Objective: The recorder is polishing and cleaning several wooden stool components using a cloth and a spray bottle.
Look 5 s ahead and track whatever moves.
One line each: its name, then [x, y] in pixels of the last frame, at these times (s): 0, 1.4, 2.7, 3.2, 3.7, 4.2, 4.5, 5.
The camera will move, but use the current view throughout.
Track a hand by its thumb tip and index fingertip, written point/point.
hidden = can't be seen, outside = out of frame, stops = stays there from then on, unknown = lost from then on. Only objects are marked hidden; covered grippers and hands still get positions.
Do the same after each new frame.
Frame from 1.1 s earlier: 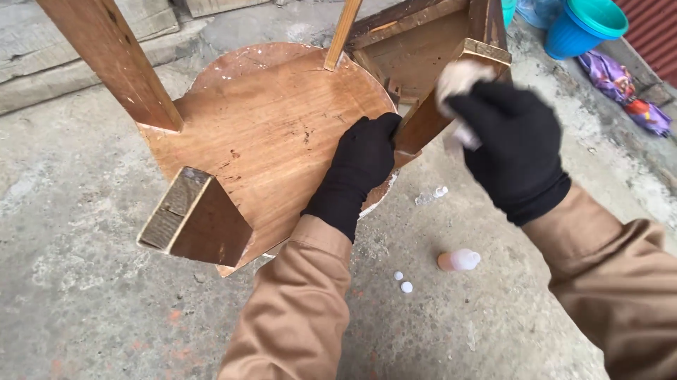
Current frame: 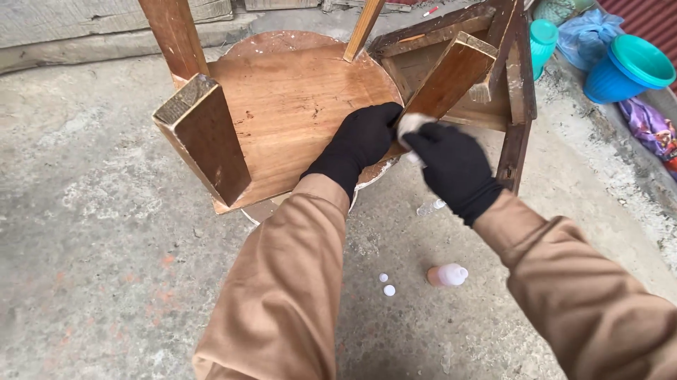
off-white polishing cloth: [414, 130] [438, 106] [432, 106] [460, 77] [451, 64] [472, 67] [466, 65] outside
left hand: [396, 129]/[401, 118] [404, 133]/[410, 116] [407, 133]/[408, 111] [401, 122]/[409, 108] [403, 117]/[405, 102] [417, 110]/[409, 100] [416, 121]/[399, 100] [443, 139]/[398, 102]
right hand: [431, 147]/[415, 130] [433, 135]/[427, 113] [437, 136]/[423, 118] [447, 114]/[438, 100] [447, 95]/[442, 72] [454, 82]/[486, 60] [449, 83]/[480, 55] [479, 20]/outside

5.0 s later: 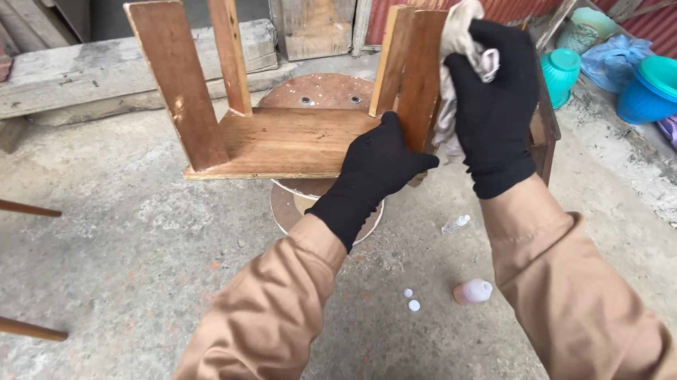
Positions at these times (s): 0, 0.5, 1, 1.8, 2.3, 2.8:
light brown wooden stool: [304, 140] [319, 144] [328, 145] [373, 117] [401, 90] [374, 80]
off-white polishing cloth: [461, 53] [467, 46] [486, 29] [422, 127] [349, 72] [356, 72]
left hand: [439, 166]/[401, 135] [432, 177]/[396, 140] [435, 189]/[400, 148] [411, 183]/[404, 121] [384, 177]/[385, 150] [390, 154]/[386, 118]
right hand: [456, 71]/[475, 48] [457, 62]/[477, 39] [476, 49]/[496, 18] [417, 140]/[424, 113] [369, 109]/[372, 73] [359, 102]/[363, 52]

